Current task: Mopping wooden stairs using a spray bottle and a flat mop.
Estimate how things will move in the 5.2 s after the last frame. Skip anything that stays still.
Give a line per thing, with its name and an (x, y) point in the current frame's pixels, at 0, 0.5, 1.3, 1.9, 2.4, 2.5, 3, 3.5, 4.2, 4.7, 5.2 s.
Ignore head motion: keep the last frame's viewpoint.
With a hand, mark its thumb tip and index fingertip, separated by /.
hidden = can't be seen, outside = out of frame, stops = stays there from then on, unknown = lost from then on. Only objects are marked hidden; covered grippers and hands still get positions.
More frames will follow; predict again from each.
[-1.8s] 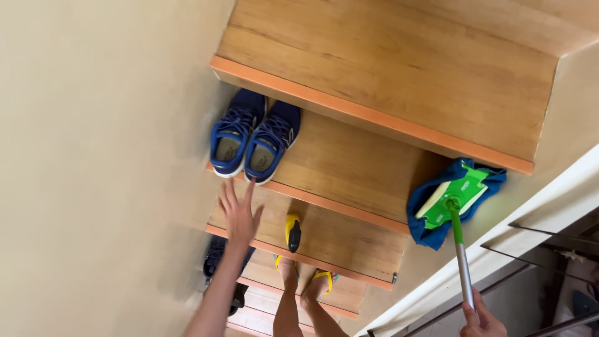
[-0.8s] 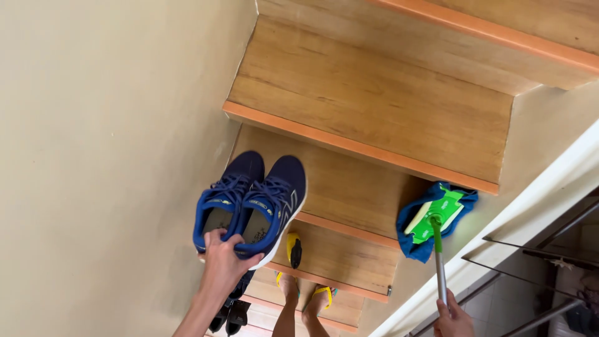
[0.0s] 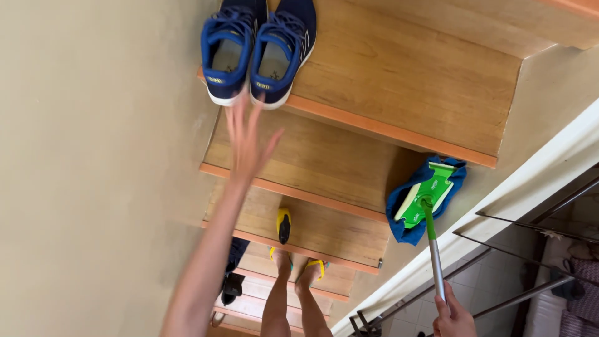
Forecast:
green flat mop with blue cloth: (426, 202) (418, 193) (439, 206) (414, 196) (364, 183) (328, 173) (250, 149) (404, 188) (230, 139) (409, 189) (392, 272)
yellow spray bottle with black nozzle: (284, 226) (286, 227) (314, 253) (248, 233) (216, 237) (214, 244) (222, 253) (235, 240) (226, 257) (252, 253) (257, 271)
left hand: (279, 133)/(257, 97) (294, 235)/(280, 216) (333, 251)/(331, 233) (266, 222)/(251, 214) (230, 234)/(220, 228) (224, 236)/(219, 234) (237, 243)/(230, 240) (253, 232)/(241, 222) (242, 244)/(229, 238) (267, 243)/(254, 234) (272, 259)/(260, 250)
right hand: (437, 298)/(441, 283) (435, 273)/(439, 260) (457, 300)/(461, 285) (435, 270)/(439, 258) (387, 247)/(389, 236) (354, 234)/(355, 224) (280, 208)/(279, 201) (412, 245)/(417, 238) (254, 189)/(251, 181) (416, 245)/(419, 234) outside/(403, 336)

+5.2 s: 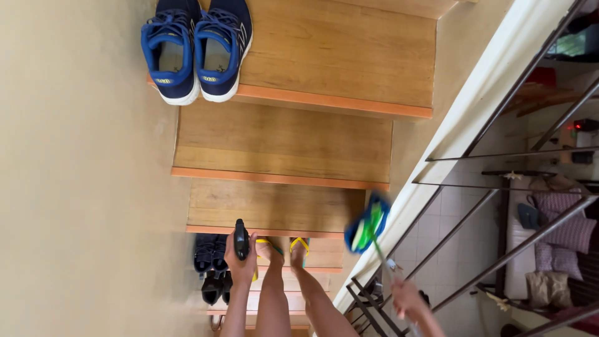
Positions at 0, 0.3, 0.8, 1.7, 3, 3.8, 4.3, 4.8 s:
green flat mop with blue cloth: (370, 227) (361, 223) (347, 209) (354, 209) (349, 203) (350, 210) (351, 211) (358, 224)
yellow spray bottle with black nozzle: (241, 244) (252, 248) (240, 248) (254, 223) (254, 223) (254, 223) (269, 216) (278, 277)
pair of blue sneakers with white soles: (196, 49) (196, 49) (196, 49) (196, 49) (210, 146) (208, 139) (201, 165) (201, 165)
left hand: (255, 234)/(243, 229) (263, 240)/(254, 230) (251, 239)/(243, 231) (226, 144)/(207, 124) (225, 177)/(213, 160) (238, 166)/(207, 152) (279, 219)/(265, 197) (290, 276)/(289, 254)
right hand: (391, 283)/(388, 281) (388, 273)/(388, 264) (366, 246)/(368, 239) (358, 227)/(358, 222) (362, 240)/(362, 244) (358, 247)/(359, 250) (363, 255)/(368, 246) (375, 277)/(380, 266)

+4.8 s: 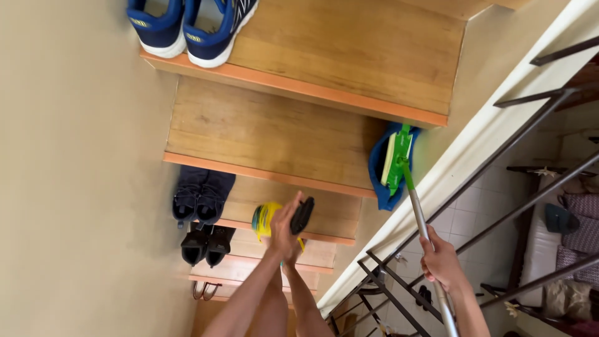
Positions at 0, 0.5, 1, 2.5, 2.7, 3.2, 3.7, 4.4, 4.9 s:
green flat mop with blue cloth: (401, 164) (424, 167) (418, 164) (215, 133) (326, 151) (301, 155) (241, 147) (314, 162) (326, 214)
yellow spray bottle with black nozzle: (281, 218) (310, 247) (291, 244) (192, 249) (204, 239) (203, 254) (205, 258) (270, 277) (245, 272)
left hand: (297, 224)/(299, 191) (339, 245)/(334, 230) (320, 232)/(312, 218) (209, 227)/(194, 225) (225, 221)/(210, 216) (221, 228)/(207, 223) (223, 232)/(204, 226) (294, 266)/(278, 243) (267, 260)/(255, 246)
right hand: (419, 237)/(424, 225) (440, 257)/(446, 241) (435, 256)/(439, 239) (250, 190)/(248, 192) (349, 224)/(347, 204) (330, 232)/(332, 207) (271, 212)/(270, 212) (331, 235)/(328, 223) (346, 303)/(348, 288)

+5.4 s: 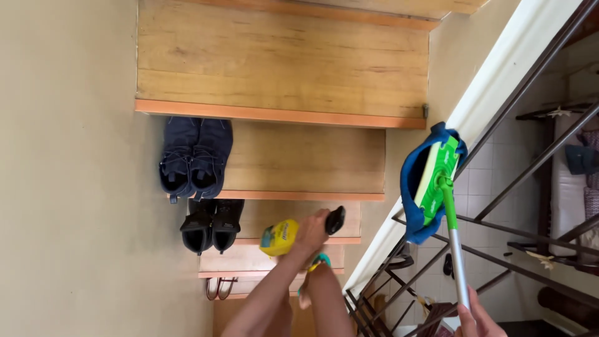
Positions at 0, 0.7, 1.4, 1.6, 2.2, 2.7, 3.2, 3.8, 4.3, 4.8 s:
green flat mop with blue cloth: (442, 182) (386, 168) (379, 161) (378, 160) (374, 158) (372, 157) (367, 157) (368, 154) (370, 155) (367, 158)
yellow spray bottle with black nozzle: (298, 233) (268, 237) (264, 223) (266, 216) (258, 221) (258, 221) (258, 221) (258, 221) (274, 215) (256, 241)
pair of dark navy lace-up shoes: (195, 158) (195, 158) (195, 158) (195, 158) (195, 158) (193, 168) (162, 114) (159, 100) stops
left hand: (323, 225)/(328, 212) (283, 223)/(275, 212) (274, 220)/(265, 209) (278, 217)/(265, 205) (230, 218)/(222, 206) (211, 199)/(199, 186) (178, 178)/(164, 162) (234, 228)/(223, 204) (279, 225)/(271, 211) (266, 227)/(244, 221)
right hand: (461, 303)/(466, 286) (405, 235)/(406, 223) (410, 237)/(411, 226) (405, 231)/(407, 220) (400, 224)/(402, 215) (393, 222)/(394, 211) (388, 221)/(389, 211) (387, 217)/(390, 207) (391, 219)/(393, 208) (386, 218)/(387, 208)

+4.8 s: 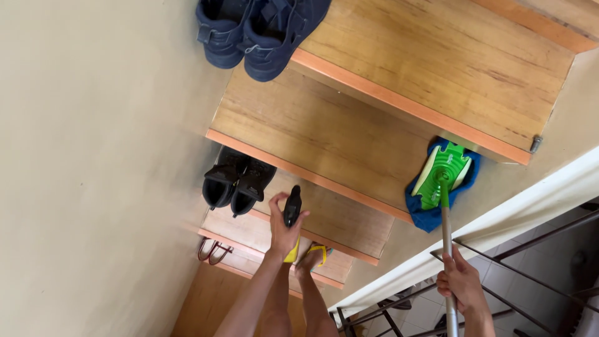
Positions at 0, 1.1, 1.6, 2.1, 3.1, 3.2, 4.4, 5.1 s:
green flat mop with blue cloth: (443, 179) (440, 176) (284, 131) (313, 128) (312, 129) (339, 140) (258, 118) (426, 180)
yellow spray bottle with black nozzle: (292, 220) (253, 199) (225, 216) (242, 226) (261, 227) (265, 225) (271, 233) (295, 224)
left hand: (307, 209)/(286, 193) (266, 185)/(255, 187) (240, 194)/(223, 185) (258, 207)/(241, 192) (274, 221)/(267, 203) (279, 220)/(272, 202) (287, 228)/(280, 216) (309, 220)/(303, 202)
right hand: (444, 255)/(445, 245) (451, 252)/(448, 249) (317, 207)/(316, 203) (332, 206)/(327, 203) (326, 208)/(322, 198) (352, 230)/(353, 208) (280, 180)/(274, 175) (413, 252)/(413, 240)

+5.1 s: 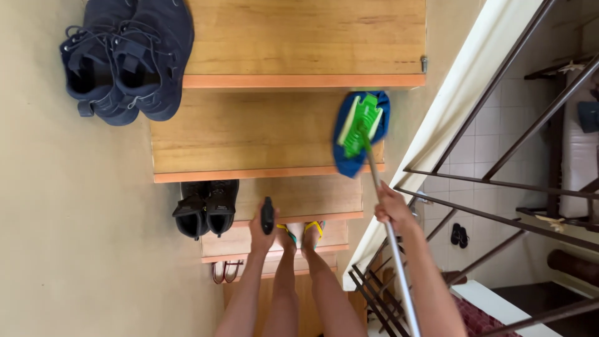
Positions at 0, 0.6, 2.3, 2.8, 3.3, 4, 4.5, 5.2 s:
green flat mop with blue cloth: (361, 130) (371, 176) hidden hidden (356, 189) (353, 184) (351, 190) (348, 192)
yellow spray bottle with black nozzle: (268, 218) (288, 212) (289, 192) stops
pair of dark navy lace-up shoes: (129, 61) (129, 61) (128, 57) (180, 174) (171, 127) (181, 152) stops
pair of black shoes: (205, 209) (205, 209) (205, 209) (205, 209) (205, 209) (212, 196) (228, 255) (244, 165)
left hand: (278, 210)/(266, 197) (300, 211)/(291, 204) (169, 106)/(146, 92) (204, 202)/(187, 193) (198, 164)/(182, 158) (231, 222)/(222, 218) (229, 258)/(216, 250) (259, 185)/(252, 180)
right hand: (374, 195)/(373, 184) (388, 259)/(388, 247) unknown

